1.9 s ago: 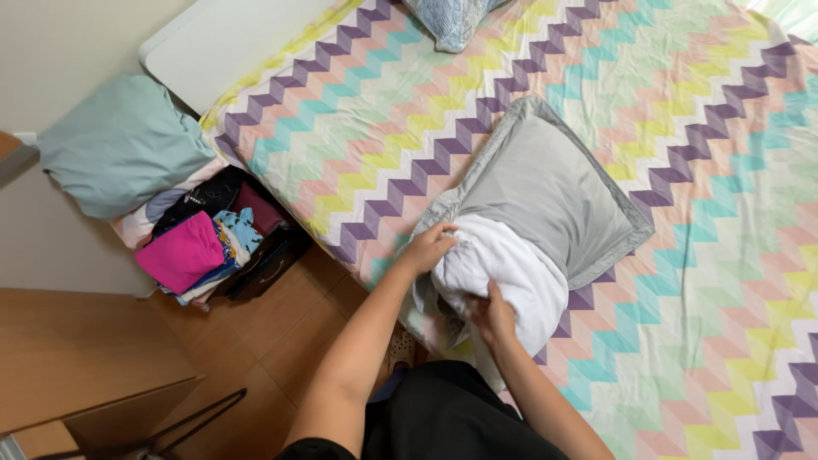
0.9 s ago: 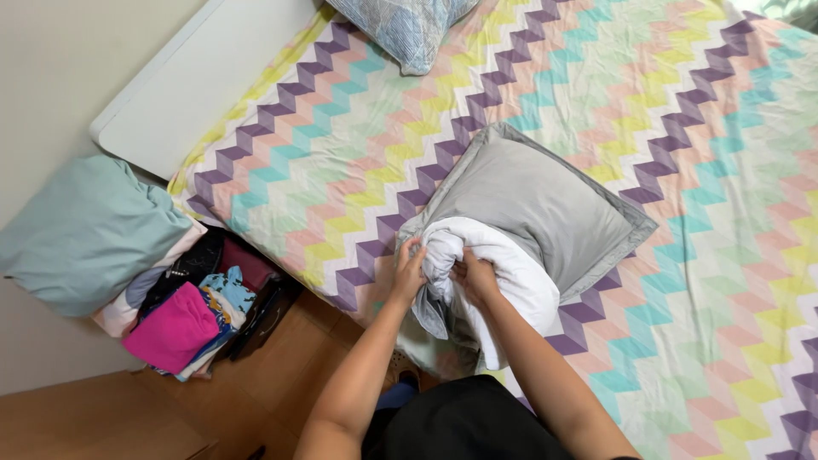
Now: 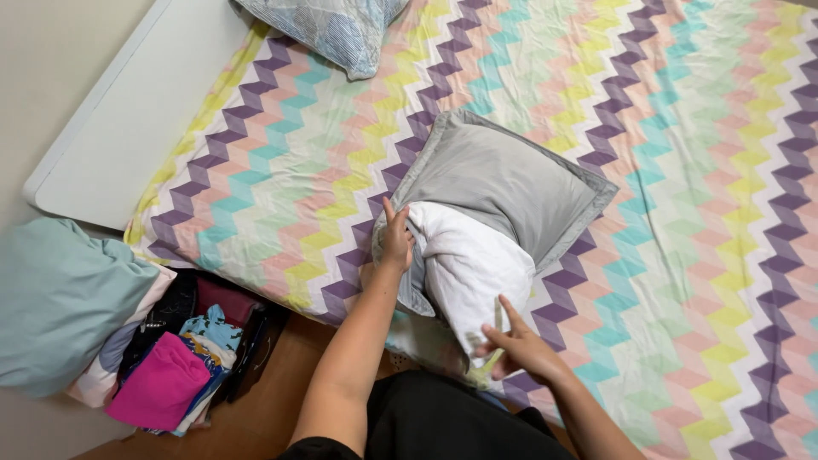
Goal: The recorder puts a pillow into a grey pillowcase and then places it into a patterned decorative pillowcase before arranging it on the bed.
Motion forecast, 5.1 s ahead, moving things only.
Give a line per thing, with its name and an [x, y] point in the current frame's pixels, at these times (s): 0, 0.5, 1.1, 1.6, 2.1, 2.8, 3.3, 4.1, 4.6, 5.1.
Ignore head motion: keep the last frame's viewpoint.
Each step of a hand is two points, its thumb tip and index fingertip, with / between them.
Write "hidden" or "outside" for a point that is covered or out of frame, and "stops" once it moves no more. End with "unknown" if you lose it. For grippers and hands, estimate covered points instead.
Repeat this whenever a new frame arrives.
white pillow: [470, 266] [470, 246] [445, 243] [443, 247] [467, 233] [488, 238] [468, 248] [455, 259] [467, 264] [460, 274]
pillowcase with grey back and blue patterned front: [496, 198] [493, 190] [484, 197] [487, 197] [486, 195] [500, 195] [490, 211] [475, 229] [472, 234] [473, 244]
left hand: [405, 207]/[384, 199] [409, 222]/[401, 210] [400, 266]/[400, 258] [405, 274]/[402, 265] [448, 258]/[447, 256] [474, 242]/[462, 248] [487, 270]/[473, 285] [424, 264]/[404, 267] [448, 261]/[430, 264] [437, 262]/[436, 242]
right hand: [484, 323]/[503, 297] [470, 266]/[482, 249] [447, 252]/[453, 241] [445, 250]/[447, 242] [448, 254]/[446, 241] [494, 288]/[515, 255] [480, 300]/[495, 295] [481, 305]/[490, 284] [488, 272]/[488, 284] [514, 261]/[500, 262]

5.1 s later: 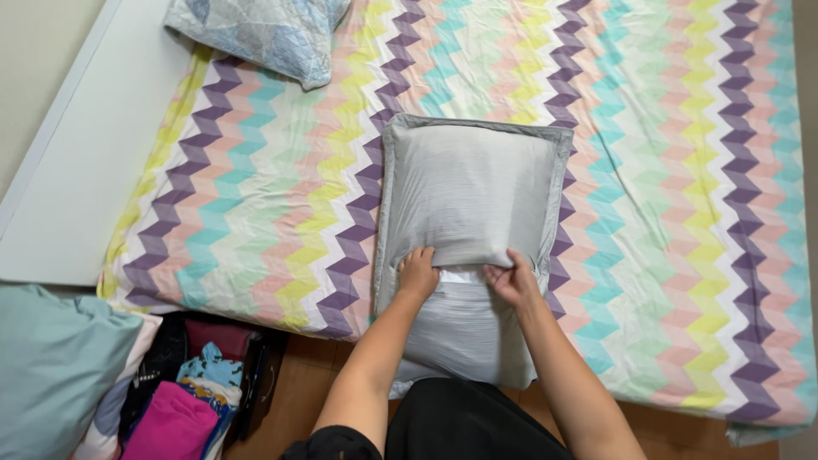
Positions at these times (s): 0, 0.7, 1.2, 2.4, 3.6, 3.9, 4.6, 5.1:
pillowcase with grey back and blue patterned front: [468, 243] [461, 246] [461, 242] [551, 223] [420, 233] [415, 216] [413, 218] [409, 227]
left hand: [436, 267]/[432, 248] [412, 292]/[418, 293] [481, 280]/[481, 269] [578, 340]/[528, 284] [395, 339]/[397, 337] [395, 289]/[395, 305] [389, 305]/[372, 285] [388, 351]/[382, 346]
right hand: [510, 251]/[497, 255] [532, 291]/[547, 293] [530, 302]/[529, 306] [659, 224]/[641, 215] [424, 272]/[429, 266] [441, 296]/[469, 280] [451, 291]/[484, 287] [467, 327]/[472, 302]

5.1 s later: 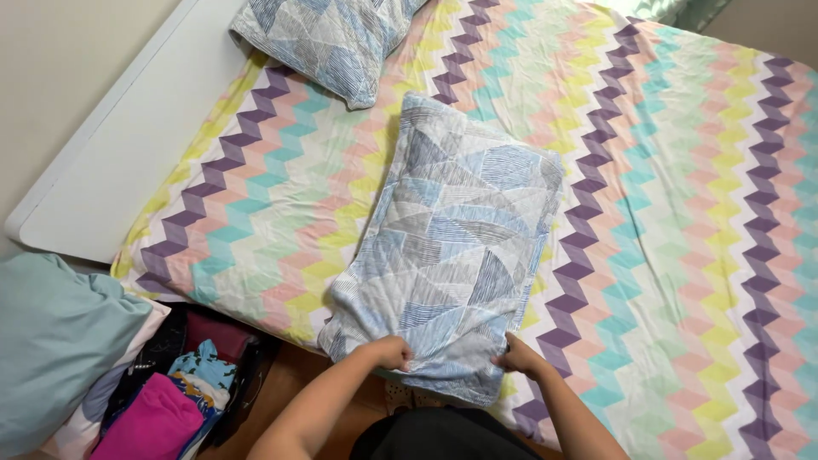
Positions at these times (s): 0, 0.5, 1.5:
pillowcase with grey back and blue patterned front: [450, 249] [448, 242] [407, 219]
left hand: [407, 371]/[401, 365] [414, 224]/[381, 224] [358, 194]/[361, 200]
right hand: [492, 362]/[500, 338] [479, 238]/[480, 256] [477, 236]/[477, 241]

